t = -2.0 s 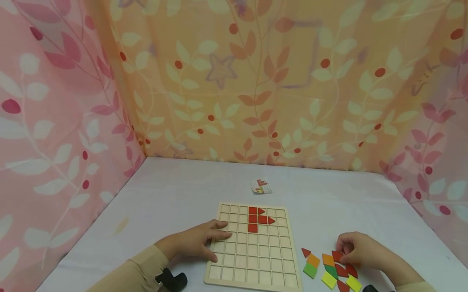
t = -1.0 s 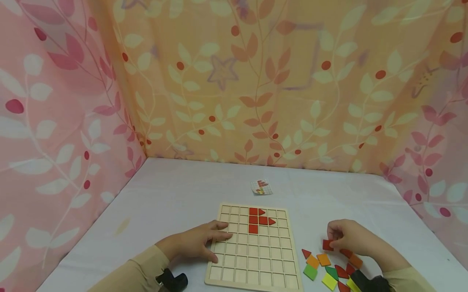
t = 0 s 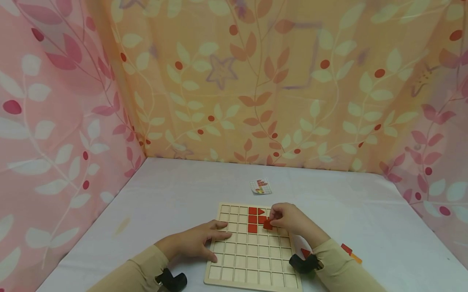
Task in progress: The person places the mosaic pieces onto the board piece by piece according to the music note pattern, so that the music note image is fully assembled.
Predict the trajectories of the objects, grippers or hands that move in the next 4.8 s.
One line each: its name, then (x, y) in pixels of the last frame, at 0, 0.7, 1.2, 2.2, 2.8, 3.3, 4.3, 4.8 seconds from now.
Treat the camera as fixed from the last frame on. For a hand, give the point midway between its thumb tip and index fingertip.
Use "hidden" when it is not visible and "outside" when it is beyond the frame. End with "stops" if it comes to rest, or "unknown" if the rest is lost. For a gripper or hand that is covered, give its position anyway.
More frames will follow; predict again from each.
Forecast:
red square tile: (347, 249) (347, 249) (347, 249) (347, 249) (345, 251) (342, 248) (302, 230) (276, 227)
right hand: (270, 224) (265, 227) (265, 228) (310, 227) (343, 248) (343, 253) (302, 231) (278, 227)

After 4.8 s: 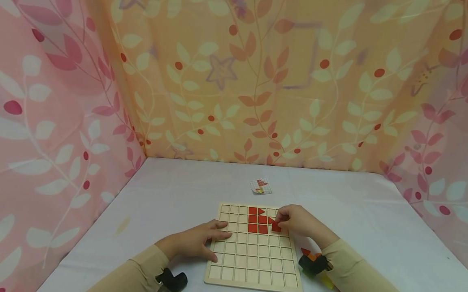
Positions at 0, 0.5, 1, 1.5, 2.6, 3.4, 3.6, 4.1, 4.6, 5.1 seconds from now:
red triangle tile: (306, 252) (306, 252) (306, 252) (306, 252) (304, 250) (285, 229) (282, 230) stops
right hand: (277, 226) (274, 228) (277, 230) (297, 238) (304, 255) (286, 229) (283, 229) (282, 231) (283, 230) (300, 230)

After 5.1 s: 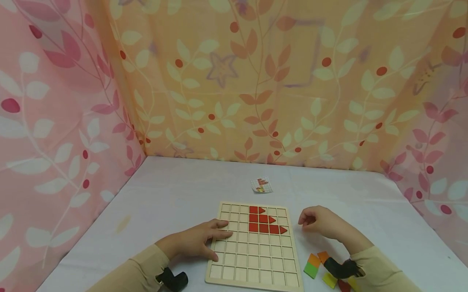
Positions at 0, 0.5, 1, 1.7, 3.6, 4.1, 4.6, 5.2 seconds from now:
orange square tile: (323, 257) (323, 257) (324, 258) (304, 237) (254, 238) stops
right hand: (301, 230) (321, 255) (324, 262) (302, 236) (255, 237) (257, 235) (285, 230) (312, 256)

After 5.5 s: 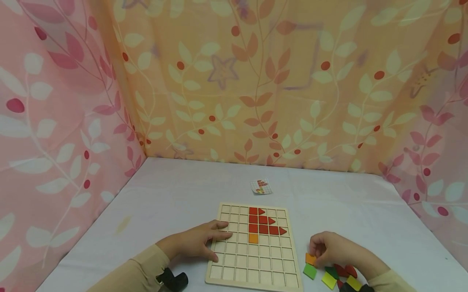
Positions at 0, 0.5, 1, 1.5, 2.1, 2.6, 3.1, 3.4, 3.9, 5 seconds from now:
orange square tile: (311, 260) (310, 259) (309, 259) (290, 239) (258, 242) (254, 245) (253, 249) stops
right hand: (313, 263) (312, 262) (310, 258) (293, 238) (260, 240) (255, 243) (254, 249) (254, 249) (265, 241) (348, 251)

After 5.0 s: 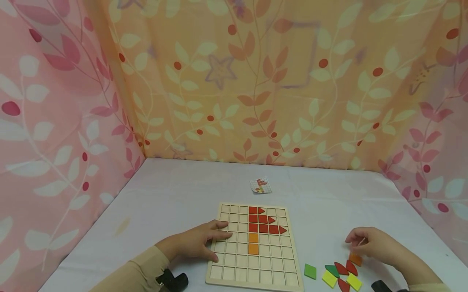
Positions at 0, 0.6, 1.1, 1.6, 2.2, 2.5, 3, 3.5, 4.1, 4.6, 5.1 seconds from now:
orange square tile: (355, 259) (353, 258) (353, 258) (327, 243) (270, 251) (256, 257) (253, 261) stops
right hand: (348, 249) (354, 260) (356, 260) (329, 244) (271, 250) (257, 256) (253, 260) (255, 258) (295, 244) (333, 255) (341, 268)

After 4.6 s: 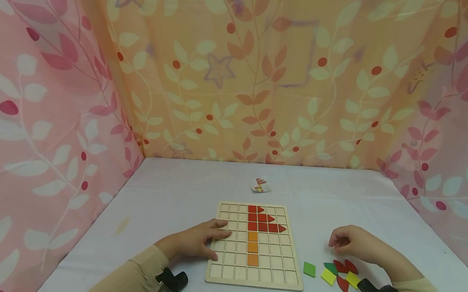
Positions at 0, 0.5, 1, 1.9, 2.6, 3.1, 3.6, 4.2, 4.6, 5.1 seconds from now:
red quarter-circle tile: (340, 267) (339, 266) (334, 265) (331, 265) (332, 264) (308, 248) (264, 260) (252, 272) stops
right hand: (332, 253) (340, 266) (338, 269) (331, 269) (331, 265) (305, 248) (265, 259) (254, 271) (252, 274) (249, 274)

